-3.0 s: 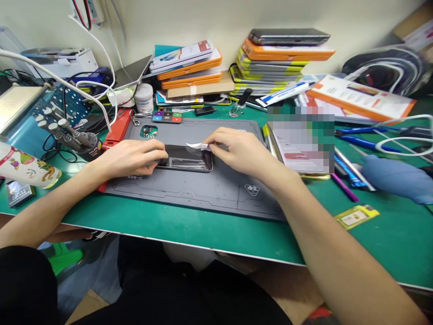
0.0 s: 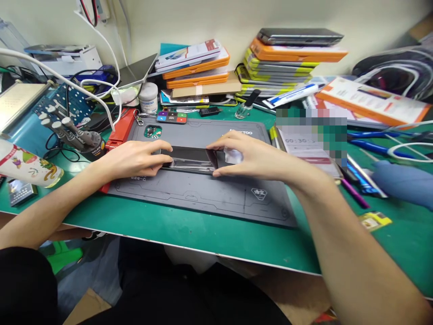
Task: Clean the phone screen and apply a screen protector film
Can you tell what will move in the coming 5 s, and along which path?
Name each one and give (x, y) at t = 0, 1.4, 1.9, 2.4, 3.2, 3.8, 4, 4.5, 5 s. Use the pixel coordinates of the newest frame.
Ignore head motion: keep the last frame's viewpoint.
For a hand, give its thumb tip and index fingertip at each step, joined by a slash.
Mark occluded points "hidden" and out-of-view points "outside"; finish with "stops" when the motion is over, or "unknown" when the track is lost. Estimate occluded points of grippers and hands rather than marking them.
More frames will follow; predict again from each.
white cleaning wipe: (233, 155) (233, 155) (233, 155) (229, 153) (210, 157) (206, 146) (208, 154) (209, 152) (214, 163)
left hand: (158, 166)/(168, 162) (163, 171)/(172, 141) (163, 171)/(175, 139) (163, 170)/(175, 139) (162, 168)/(170, 141) stops
right hand: (209, 173)/(205, 152) (209, 174)/(206, 153) (216, 161)/(215, 143) (228, 145)/(222, 151) (211, 161)/(211, 174) (213, 155)/(198, 151) (213, 159)/(201, 162) (214, 155)/(202, 159) (217, 167)/(206, 170)

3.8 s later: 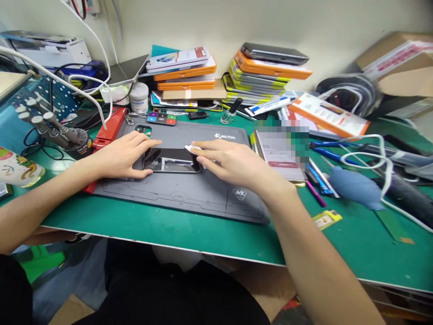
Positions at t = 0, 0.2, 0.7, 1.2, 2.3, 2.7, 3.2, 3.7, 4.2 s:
white cleaning wipe: (194, 150) (194, 157) (196, 155) (200, 166) (190, 159) (189, 157) (189, 156) (179, 158) (174, 159)
right hand: (200, 158)/(186, 154) (200, 162)/(189, 164) (201, 159)/(190, 161) (203, 169)/(193, 172) (196, 165)/(185, 160) (196, 165)/(184, 161) (194, 163)/(183, 160) (189, 163)/(177, 158) (184, 165)/(172, 159)

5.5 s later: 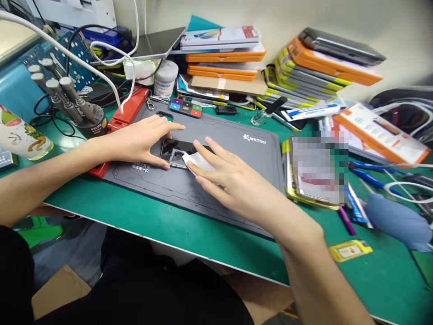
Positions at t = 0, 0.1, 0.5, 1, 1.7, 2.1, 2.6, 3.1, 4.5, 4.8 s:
white cleaning wipe: (196, 162) (207, 168) (199, 158) (203, 155) (194, 165) (176, 160) (184, 148) (209, 147) (185, 144) (215, 150)
left hand: (171, 167)/(183, 129) (172, 167)/(184, 129) (171, 167)/(184, 131) (172, 169)/(186, 133) (175, 162)/(186, 130) (168, 123)/(177, 123) (160, 119)/(160, 134) (160, 129)/(151, 140) (163, 132)/(160, 140) (162, 135)/(165, 135)
right hand: (202, 178)/(186, 168) (209, 178)/(193, 169) (203, 170)/(187, 161) (199, 166)/(184, 159) (195, 173)/(179, 167) (182, 173)/(167, 164) (186, 158)/(174, 149) (207, 155)/(196, 148) (189, 154)/(177, 147) (215, 152)/(203, 149)

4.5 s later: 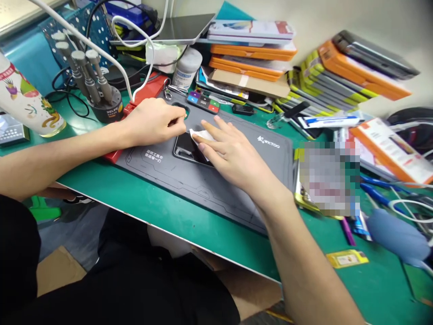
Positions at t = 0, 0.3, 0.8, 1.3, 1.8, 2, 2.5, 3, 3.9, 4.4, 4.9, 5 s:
white cleaning wipe: (201, 137) (232, 146) (254, 159) (228, 166) (237, 168) (215, 155) (205, 140) (246, 161) (284, 144) stops
left hand: (180, 122)/(174, 130) (178, 125)/(180, 125) (181, 159)/(190, 131) (180, 158)/(190, 131) (182, 158)/(191, 131) (181, 157)/(191, 127) (180, 160)/(195, 120) (183, 126)/(191, 115) (182, 152)/(186, 134) (183, 154)/(182, 146) unknown
right hand: (203, 148)/(191, 140) (229, 149)/(217, 145) (241, 146)/(232, 151) (216, 164)/(203, 165) (215, 164)/(201, 166) (200, 160)/(187, 151) (200, 149)/(191, 139) (236, 146)/(231, 150) (230, 163)/(226, 145) (235, 165)/(223, 161) (235, 167)/(224, 157) (238, 167)/(227, 158)

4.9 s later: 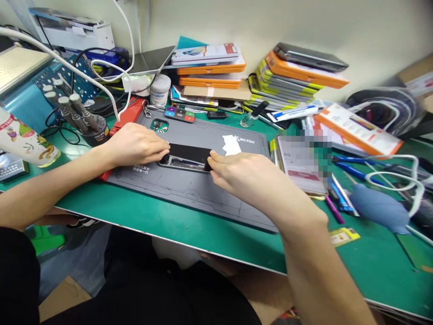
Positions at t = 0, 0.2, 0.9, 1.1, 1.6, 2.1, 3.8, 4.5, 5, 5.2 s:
white cleaning wipe: (231, 145) (231, 145) (231, 145) (231, 145) (231, 145) (231, 145) (210, 162) (210, 165) (210, 167) (218, 168)
right hand: (216, 168)/(207, 161) (219, 169)/(210, 161) (219, 169)/(209, 165) (221, 167)/(211, 166) (217, 166)/(213, 167) (218, 166)/(212, 164) (216, 158)/(209, 164) (217, 158)/(209, 167) (214, 161)/(207, 168) (220, 160)/(213, 167)

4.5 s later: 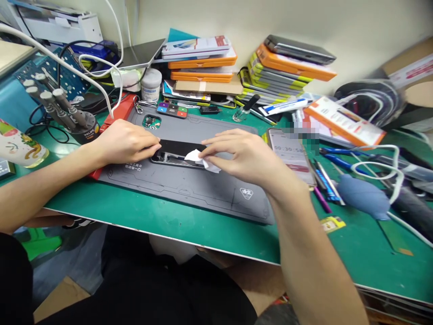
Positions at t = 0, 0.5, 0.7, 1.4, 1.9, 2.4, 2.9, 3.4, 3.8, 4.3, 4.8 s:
white cleaning wipe: (200, 160) (200, 162) (209, 162) (209, 156) (205, 167) (205, 168) (200, 171) (203, 169) (205, 172) (214, 148) (220, 155)
left hand: (157, 149)/(156, 146) (157, 149)/(156, 146) (157, 149)/(155, 147) (157, 150)/(155, 149) (157, 150)/(154, 150) (157, 150)/(155, 150) (156, 150)/(155, 150) (156, 151)/(156, 150) (157, 146)/(154, 145) (158, 151)/(159, 141) (152, 158)/(163, 146)
right hand: (209, 153)/(201, 162) (206, 156)/(199, 164) (212, 155)/(206, 162) (219, 152)/(210, 155) (214, 162)/(206, 167) (218, 164)/(206, 168) (212, 164)/(201, 170) (212, 165)/(199, 171) (217, 166)/(204, 174) (219, 139)/(209, 144) (200, 156)/(190, 148)

